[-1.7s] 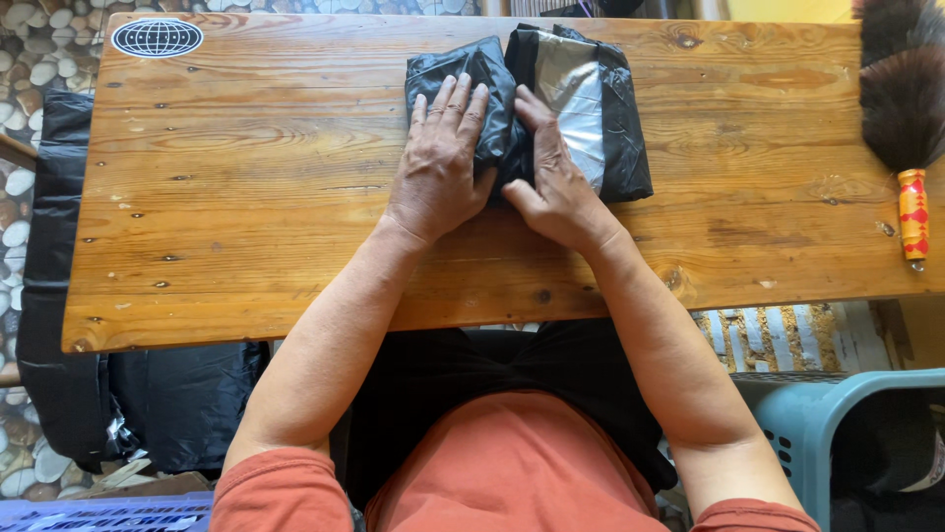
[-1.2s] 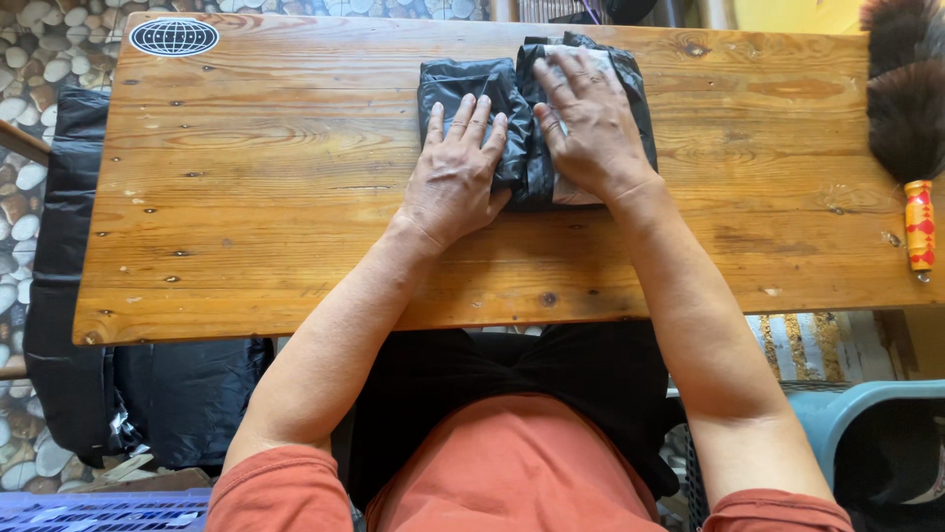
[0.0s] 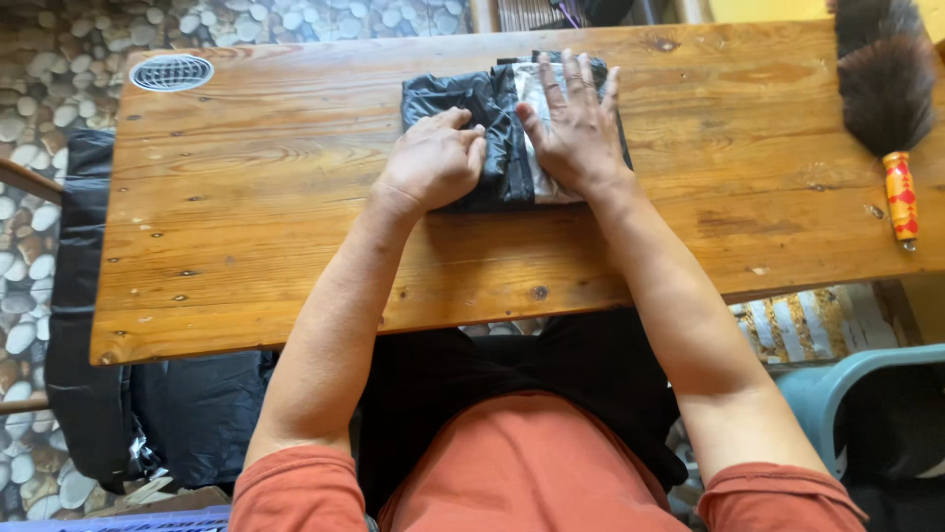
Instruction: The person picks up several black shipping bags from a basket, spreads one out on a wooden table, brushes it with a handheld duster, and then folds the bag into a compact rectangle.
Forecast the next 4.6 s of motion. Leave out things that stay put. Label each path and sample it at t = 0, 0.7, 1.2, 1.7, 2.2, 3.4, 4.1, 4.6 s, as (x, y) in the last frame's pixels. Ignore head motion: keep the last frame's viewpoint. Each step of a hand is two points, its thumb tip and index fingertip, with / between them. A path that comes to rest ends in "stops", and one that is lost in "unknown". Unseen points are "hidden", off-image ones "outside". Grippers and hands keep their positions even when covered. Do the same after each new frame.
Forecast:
black folded shipping bag: (514, 136) (519, 131) (515, 130) (520, 119) (466, 114) (446, 117) (498, 95) (527, 108)
left hand: (487, 149)/(486, 137) (504, 123)/(495, 93) (519, 136)/(493, 89) (517, 133)/(491, 118) (468, 105)/(474, 100) (437, 79)/(390, 102) (481, 91)/(474, 85) (507, 130)/(484, 115)
right hand: (520, 114)/(542, 61) (490, 166)/(503, 112) (610, 160)/(634, 151) (586, 157)/(590, 153) (505, 194)/(509, 113) (459, 215)/(437, 147) (514, 136)/(533, 79) (534, 159)/(544, 118)

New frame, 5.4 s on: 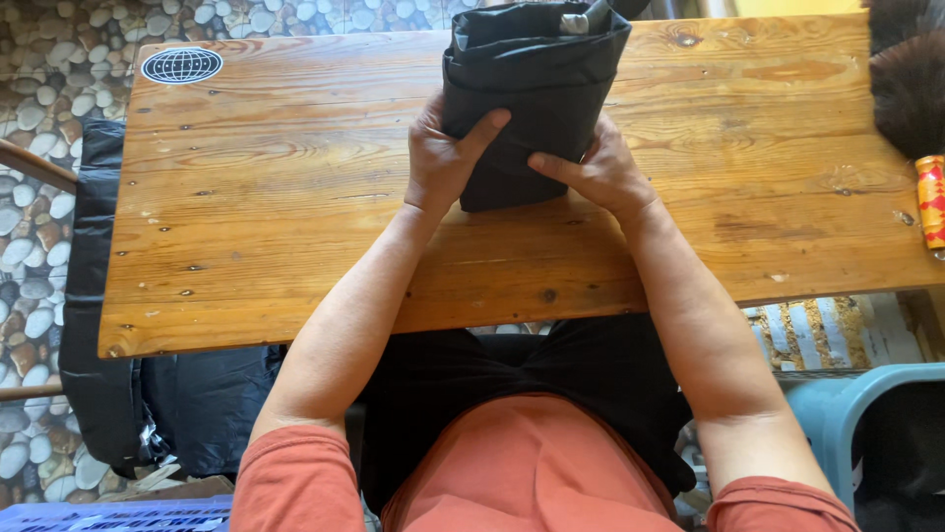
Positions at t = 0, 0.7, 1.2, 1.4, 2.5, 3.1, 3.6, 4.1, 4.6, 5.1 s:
black folded shipping bag: (529, 103) (571, 72) (609, 61) (602, 66) (572, 79) (556, 88) (518, 159) (516, 164) (529, 165) (535, 165)
left hand: (506, 121)/(491, 98) (526, 150)/(487, 113) (538, 164)/(525, 114) (527, 153)/(526, 124) (535, 135)/(508, 125) (516, 64)/(493, 109) (497, 100)/(488, 124) (501, 106)/(493, 124) (504, 109)/(500, 135) (535, 163)/(508, 104)
right hand: (533, 166)/(538, 126) (575, 124)/(587, 99) (621, 93)/(616, 69) (618, 92)/(607, 71) (579, 114)/(578, 94) (562, 118)/(568, 103) (518, 135)/(516, 93) (520, 144)/(516, 108) (502, 98)/(506, 109) (509, 102)/(511, 110)

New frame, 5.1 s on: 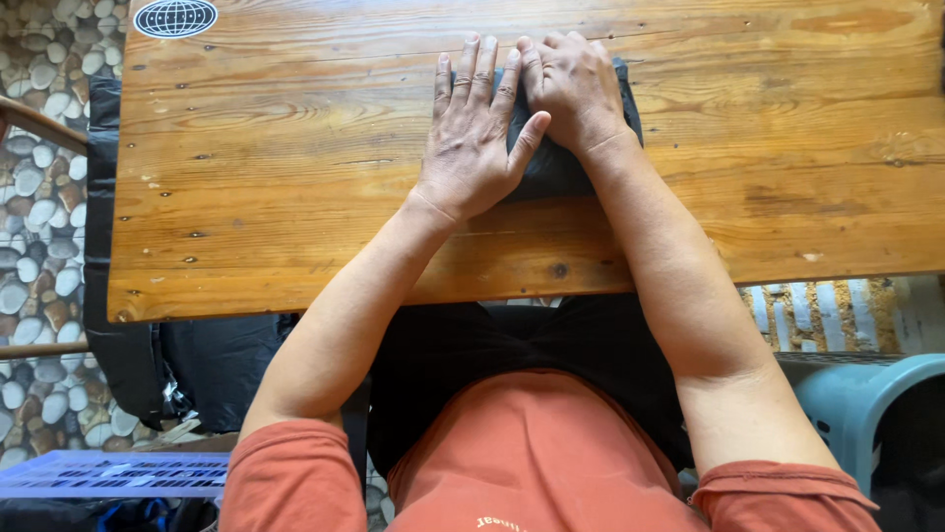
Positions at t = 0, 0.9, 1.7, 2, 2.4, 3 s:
left hand: (548, 128)/(521, 61) (500, 94)/(450, 43) (495, 83)/(494, 88) (475, 73)/(474, 107) (480, 75)/(492, 90) (493, 94)/(454, 44)
right hand: (523, 59)/(526, 68) (533, 57)/(543, 70) (503, 75)/(520, 73) (501, 75)/(529, 80) (504, 70)/(495, 35) (487, 66)/(511, 89)

